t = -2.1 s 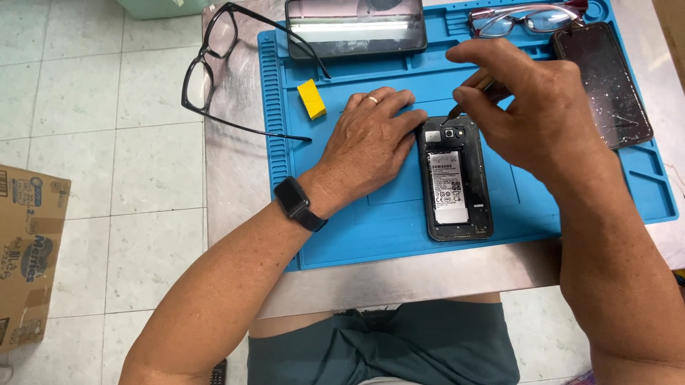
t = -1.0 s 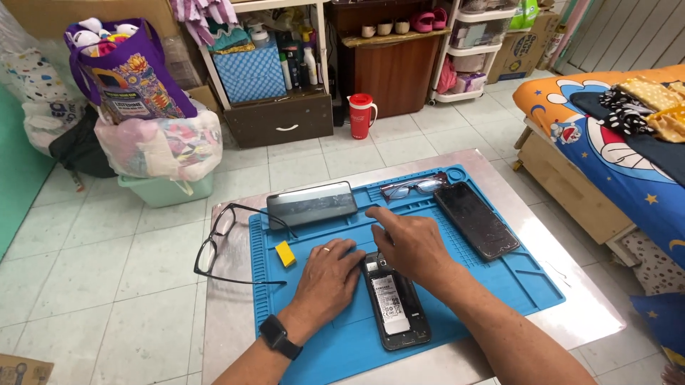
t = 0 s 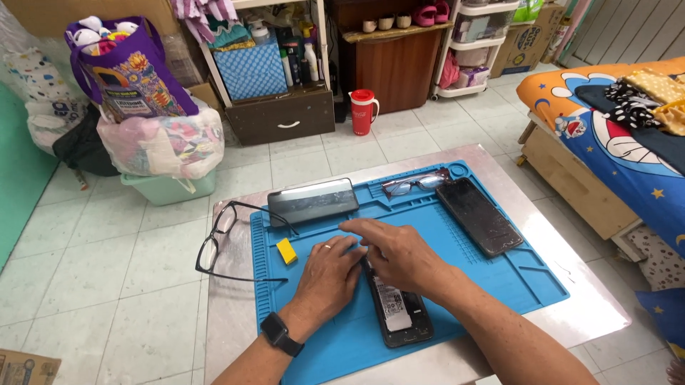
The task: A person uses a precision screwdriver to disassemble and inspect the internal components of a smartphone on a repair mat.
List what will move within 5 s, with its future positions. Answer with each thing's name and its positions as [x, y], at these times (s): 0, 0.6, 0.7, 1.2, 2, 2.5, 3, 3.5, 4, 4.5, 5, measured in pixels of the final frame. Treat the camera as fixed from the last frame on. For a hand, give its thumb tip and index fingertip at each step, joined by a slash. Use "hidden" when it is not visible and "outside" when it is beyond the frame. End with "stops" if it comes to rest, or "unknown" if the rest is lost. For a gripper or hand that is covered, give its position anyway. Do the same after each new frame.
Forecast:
precision screwdriver: hidden hidden hidden [382, 231] [384, 230] [388, 227] [384, 234] [385, 236] [386, 234] [408, 222] [406, 223]
right hand: [373, 244]/[345, 224] [377, 232]/[362, 214] [378, 232]/[361, 212] [374, 234]/[356, 204] [378, 230]/[366, 206] [383, 231]/[369, 199] [381, 234]/[364, 207] [375, 235]/[362, 208] [376, 236]/[364, 211] [397, 210]/[389, 203] [394, 217]/[386, 207]

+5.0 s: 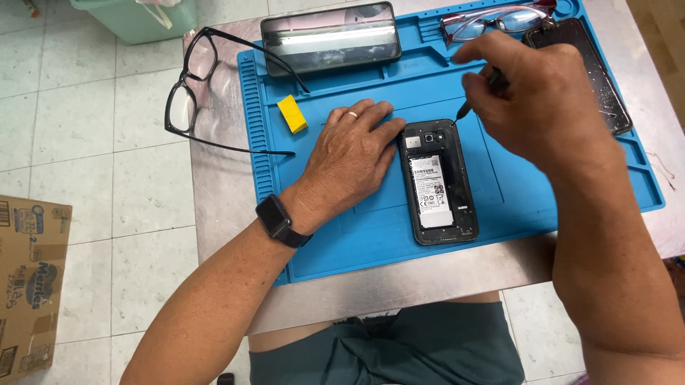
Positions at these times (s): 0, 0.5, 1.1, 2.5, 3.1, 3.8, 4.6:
precision screwdriver: [485, 87] [484, 85] hidden [478, 93] [474, 101] [478, 98] hidden
right hand: [467, 75]/[458, 56] [479, 78]/[457, 43] [467, 83]/[450, 40] [460, 90]/[451, 35] [463, 92]/[444, 46] [458, 81]/[462, 49] [468, 82]/[448, 59]

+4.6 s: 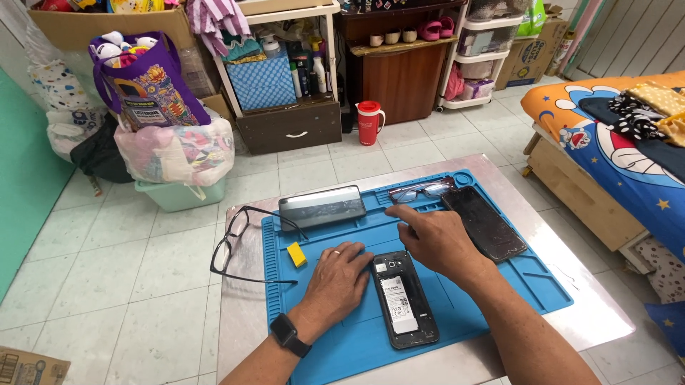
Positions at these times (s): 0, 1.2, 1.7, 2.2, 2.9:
left hand: [367, 274]/[372, 253] [366, 267]/[373, 264] [384, 256]/[390, 242] [375, 259]/[382, 249] [366, 277]/[372, 260]
right hand: [405, 223]/[390, 211] [393, 230]/[368, 197] unknown

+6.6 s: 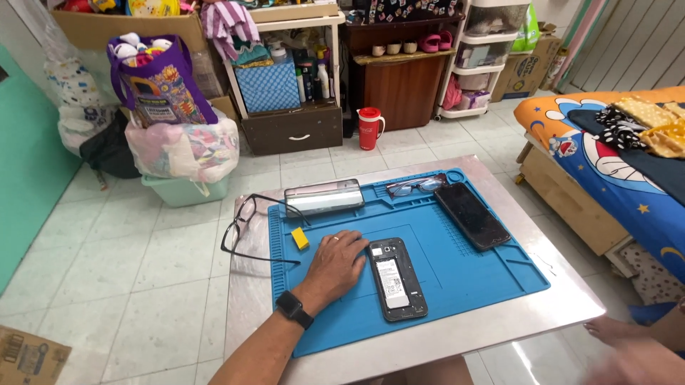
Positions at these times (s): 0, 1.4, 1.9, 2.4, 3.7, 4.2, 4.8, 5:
precision screwdriver: hidden [426, 246] [427, 248] [418, 247] [426, 248] [426, 248] [419, 242] [409, 252]
right hand: [592, 320]/[574, 322] [435, 226]/[435, 221] [439, 229]/[435, 224] [424, 228]/[418, 222] [428, 230]/[432, 225] [427, 231]/[429, 225] [408, 225]/[416, 222] [408, 233]/[400, 217]

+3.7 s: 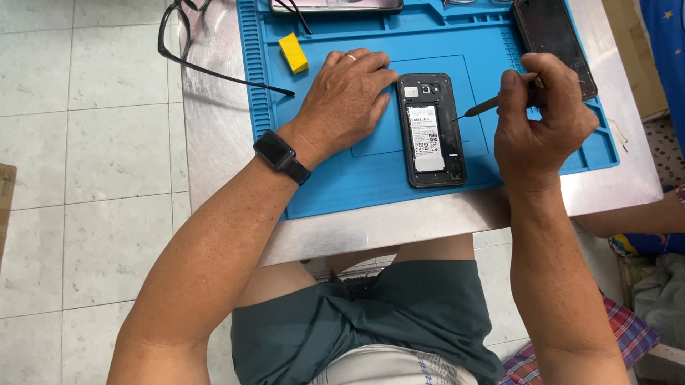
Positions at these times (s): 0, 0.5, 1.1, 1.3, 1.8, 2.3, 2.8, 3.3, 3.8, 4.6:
precision screwdriver: [497, 101] [498, 99] [481, 90] [466, 103] [470, 105] [473, 100] [476, 95] [480, 92] [481, 87] [474, 92]
right hand: [513, 70]/[525, 61] [509, 71]/[522, 61] [472, 59]/[489, 54] [473, 71]/[470, 39] [481, 83]/[469, 57] [477, 87]/[459, 47] [472, 83]/[461, 36] [474, 94]/[465, 41] [474, 82]/[469, 39] [469, 79]/[455, 63]

